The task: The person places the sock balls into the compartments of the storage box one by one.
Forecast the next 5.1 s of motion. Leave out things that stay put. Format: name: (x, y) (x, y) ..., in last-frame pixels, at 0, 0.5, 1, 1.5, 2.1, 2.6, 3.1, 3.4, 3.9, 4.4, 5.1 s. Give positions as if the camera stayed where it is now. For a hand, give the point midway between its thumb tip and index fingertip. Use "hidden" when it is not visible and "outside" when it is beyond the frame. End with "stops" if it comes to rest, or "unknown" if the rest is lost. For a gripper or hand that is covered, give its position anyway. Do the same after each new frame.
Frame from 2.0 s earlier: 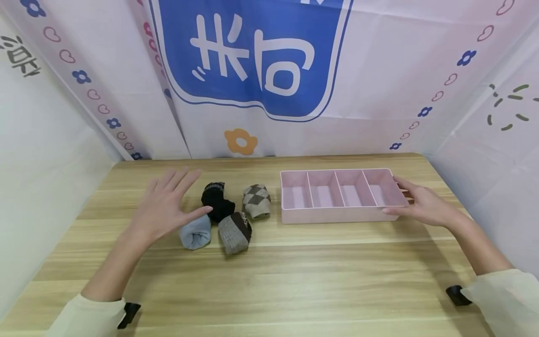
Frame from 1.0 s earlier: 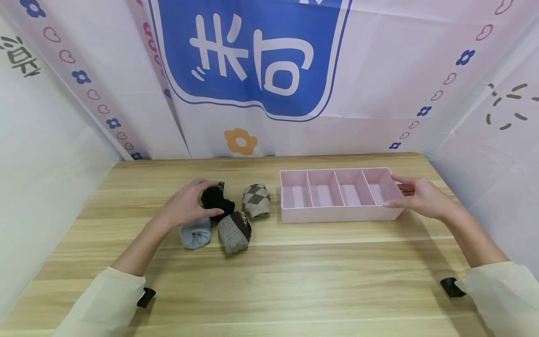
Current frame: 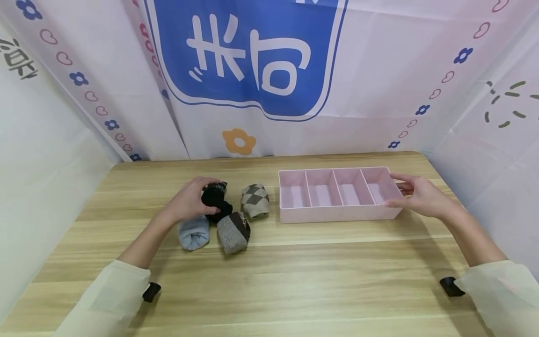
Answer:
black sock ball: (216, 200) (215, 193) (234, 190) (253, 189) (286, 187) (309, 185) (321, 188) (327, 186) (343, 186) (356, 188) (368, 180)
left hand: (213, 194) (212, 185) (229, 183) (249, 181) (281, 179) (304, 178) (316, 179) (323, 178) (339, 179) (352, 181) (362, 172)

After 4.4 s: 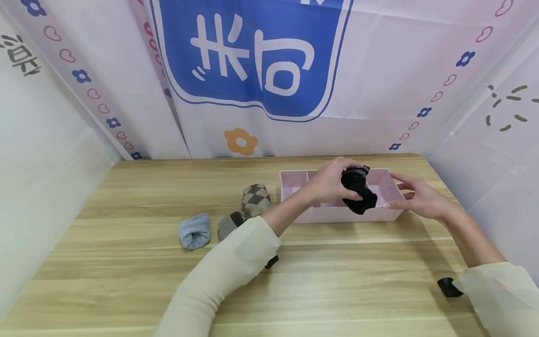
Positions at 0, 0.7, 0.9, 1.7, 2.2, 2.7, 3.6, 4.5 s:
black sock ball: (358, 189) (369, 181) (373, 180) (383, 182) (386, 181) (386, 186) (382, 188) (379, 189)
left hand: (353, 182) (363, 173) (366, 173) (375, 173) (378, 174) (377, 184) (376, 190) (346, 187)

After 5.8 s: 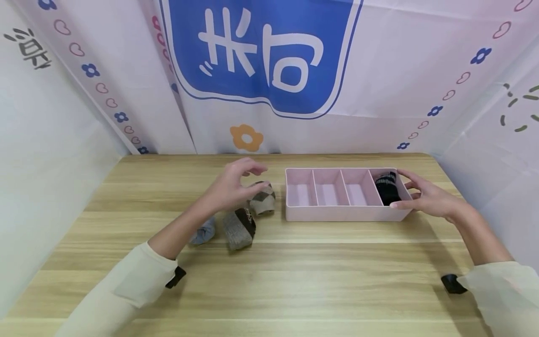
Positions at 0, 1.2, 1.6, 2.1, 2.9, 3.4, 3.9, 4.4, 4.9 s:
light blue sock ball: (202, 230) (202, 230) (202, 230) (200, 226) (200, 227) (198, 228) (197, 225) (200, 220) (203, 215)
left hand: (259, 178) (217, 198) (206, 212) (203, 219) (202, 222) (200, 221) (197, 217) (198, 213) (200, 210)

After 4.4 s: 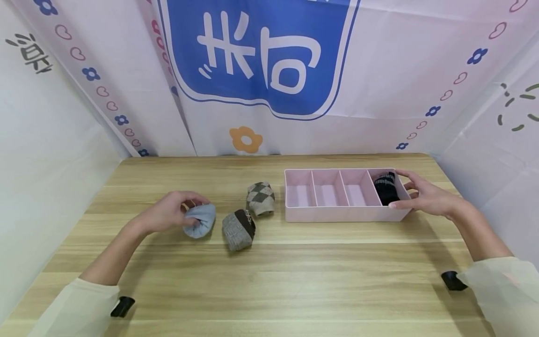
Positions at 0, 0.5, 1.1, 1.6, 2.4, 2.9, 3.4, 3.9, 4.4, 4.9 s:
light blue sock ball: (200, 221) (202, 217) (207, 205) (219, 198) (245, 193) (257, 188) (270, 183) (289, 182) (301, 182) (315, 182)
left hand: (198, 215) (200, 211) (202, 198) (213, 192) (239, 186) (251, 182) (265, 177) (285, 176) (298, 176) (311, 176)

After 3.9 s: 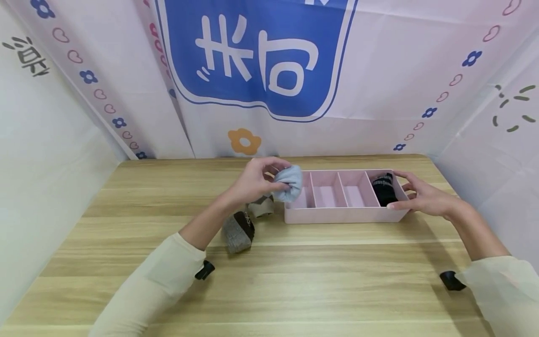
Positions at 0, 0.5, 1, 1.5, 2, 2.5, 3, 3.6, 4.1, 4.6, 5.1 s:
light blue sock ball: (288, 183) (300, 183) (314, 183) (330, 183) (346, 183) (356, 182) (360, 183) (360, 187) (359, 193) (357, 196) (355, 196)
left hand: (284, 178) (297, 178) (310, 177) (325, 177) (339, 178) (351, 176) (353, 176) (355, 181) (355, 186) (354, 187) (341, 178)

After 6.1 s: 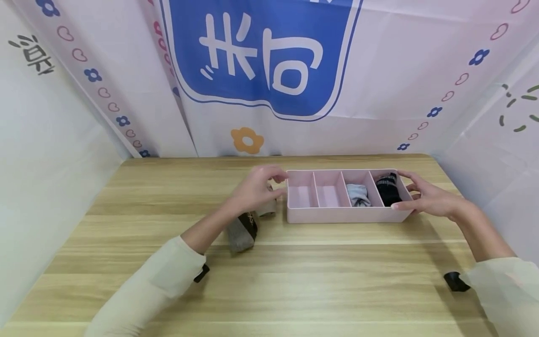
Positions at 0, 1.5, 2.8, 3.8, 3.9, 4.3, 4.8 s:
beige argyle sock ball: (265, 206) (265, 206) (263, 198) (262, 195) (261, 194) (259, 191) (265, 178)
left hand: (281, 186) (256, 196) stops

